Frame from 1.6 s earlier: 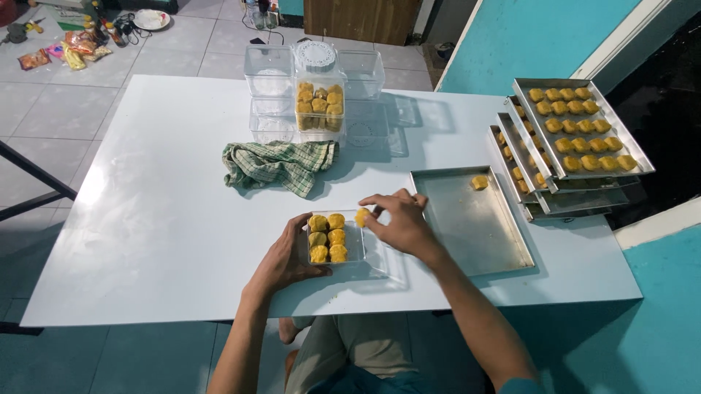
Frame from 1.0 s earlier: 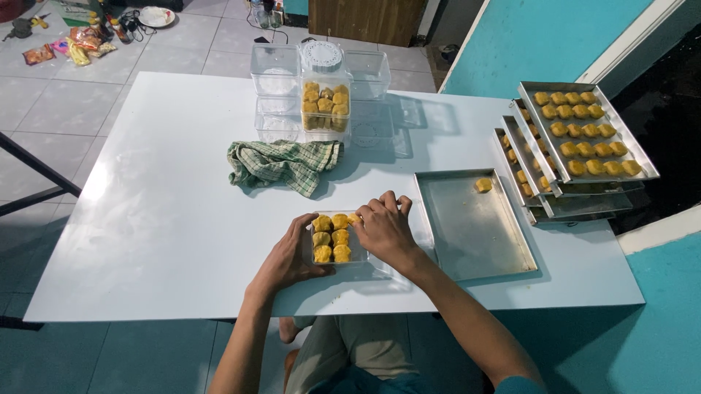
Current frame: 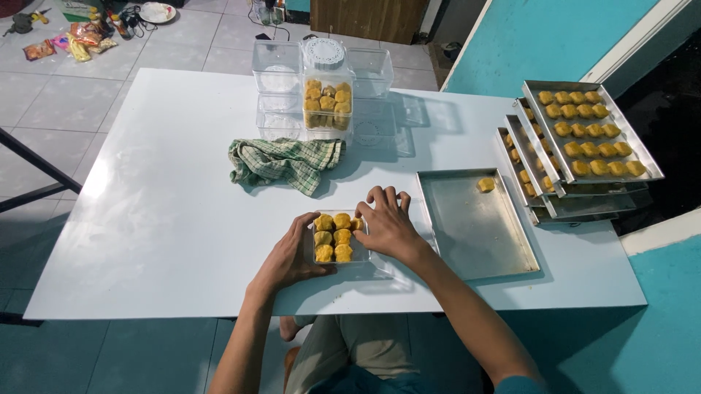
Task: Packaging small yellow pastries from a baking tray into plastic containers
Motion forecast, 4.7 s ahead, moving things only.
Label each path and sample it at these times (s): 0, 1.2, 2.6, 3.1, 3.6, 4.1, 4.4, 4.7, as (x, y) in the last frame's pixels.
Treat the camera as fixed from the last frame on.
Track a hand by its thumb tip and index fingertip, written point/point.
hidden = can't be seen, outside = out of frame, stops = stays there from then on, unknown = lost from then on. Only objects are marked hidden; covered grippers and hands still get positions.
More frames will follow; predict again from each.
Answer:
small yellow pastry: (485, 184) (485, 184) (485, 184) (485, 184) (485, 184) (485, 184) (493, 195) (489, 203)
right hand: (360, 233)/(366, 219) (361, 233)/(360, 222) (357, 230)/(361, 222) (358, 228)/(361, 222) (466, 191)/(464, 182) (493, 200)/(488, 185) (490, 201)/(496, 191) (490, 204)/(491, 195)

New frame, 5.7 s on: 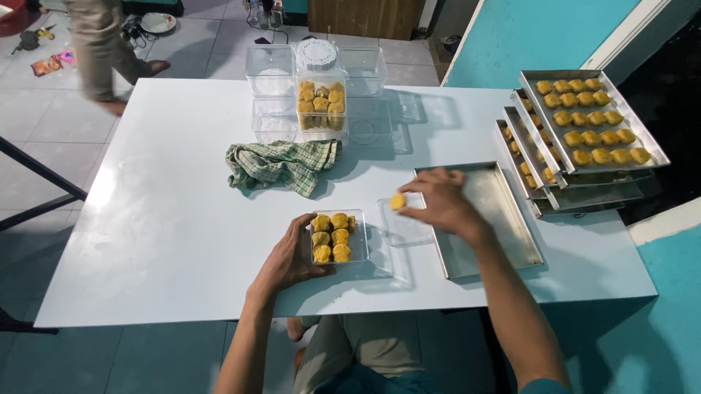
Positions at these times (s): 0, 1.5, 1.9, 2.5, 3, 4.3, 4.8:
small yellow pastry: (398, 201) hidden hidden (358, 227) stops
shallow metal baking tray: (478, 219) (478, 219) (478, 219) (478, 219) (477, 221) (479, 214) (390, 182)
left hand: (328, 279)/(316, 214) (324, 277)/(313, 215) (325, 277)/(314, 214) (331, 282)/(311, 214) (330, 303)/(308, 254) unknown
right hand: (399, 212)/(403, 194) (357, 222)/(359, 223) (357, 224)/(359, 225) (441, 227)/(443, 227) (501, 256)/(495, 283) (519, 258)/(509, 265) (450, 211)/(447, 221)

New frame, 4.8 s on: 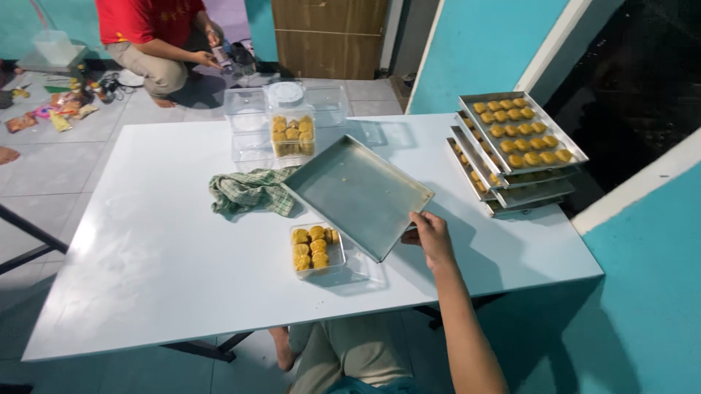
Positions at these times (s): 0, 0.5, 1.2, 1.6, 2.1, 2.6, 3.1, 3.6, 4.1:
shallow metal baking tray: (357, 195) (240, 226) (141, 282) (136, 292) (136, 294) (135, 286) stops
right hand: (412, 215)/(411, 224) (307, 218)/(327, 227) (205, 257)/(213, 265) (196, 265)/(209, 273) (196, 267)/(204, 278) (199, 309)/(219, 309) (357, 240)/(361, 246) (532, 180)/(529, 184) (539, 161)/(535, 164)

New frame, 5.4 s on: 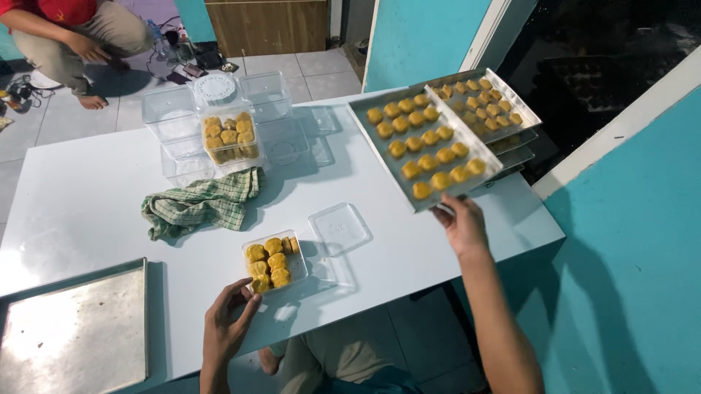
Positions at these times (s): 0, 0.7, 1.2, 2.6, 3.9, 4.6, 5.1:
metal baking tray with rows of pastries: (424, 144) (400, 202) (406, 211) (394, 205) stops
small yellow pastry: (422, 190) (398, 248) (400, 253) (389, 251) (301, 257) (293, 266) (294, 269)
right hand: (443, 196)/(446, 190) (418, 254)/(424, 241) (419, 259)/(425, 248) (385, 255)/(401, 252) (303, 268)/(303, 248) (293, 270)/(292, 250) (293, 271)/(289, 250)

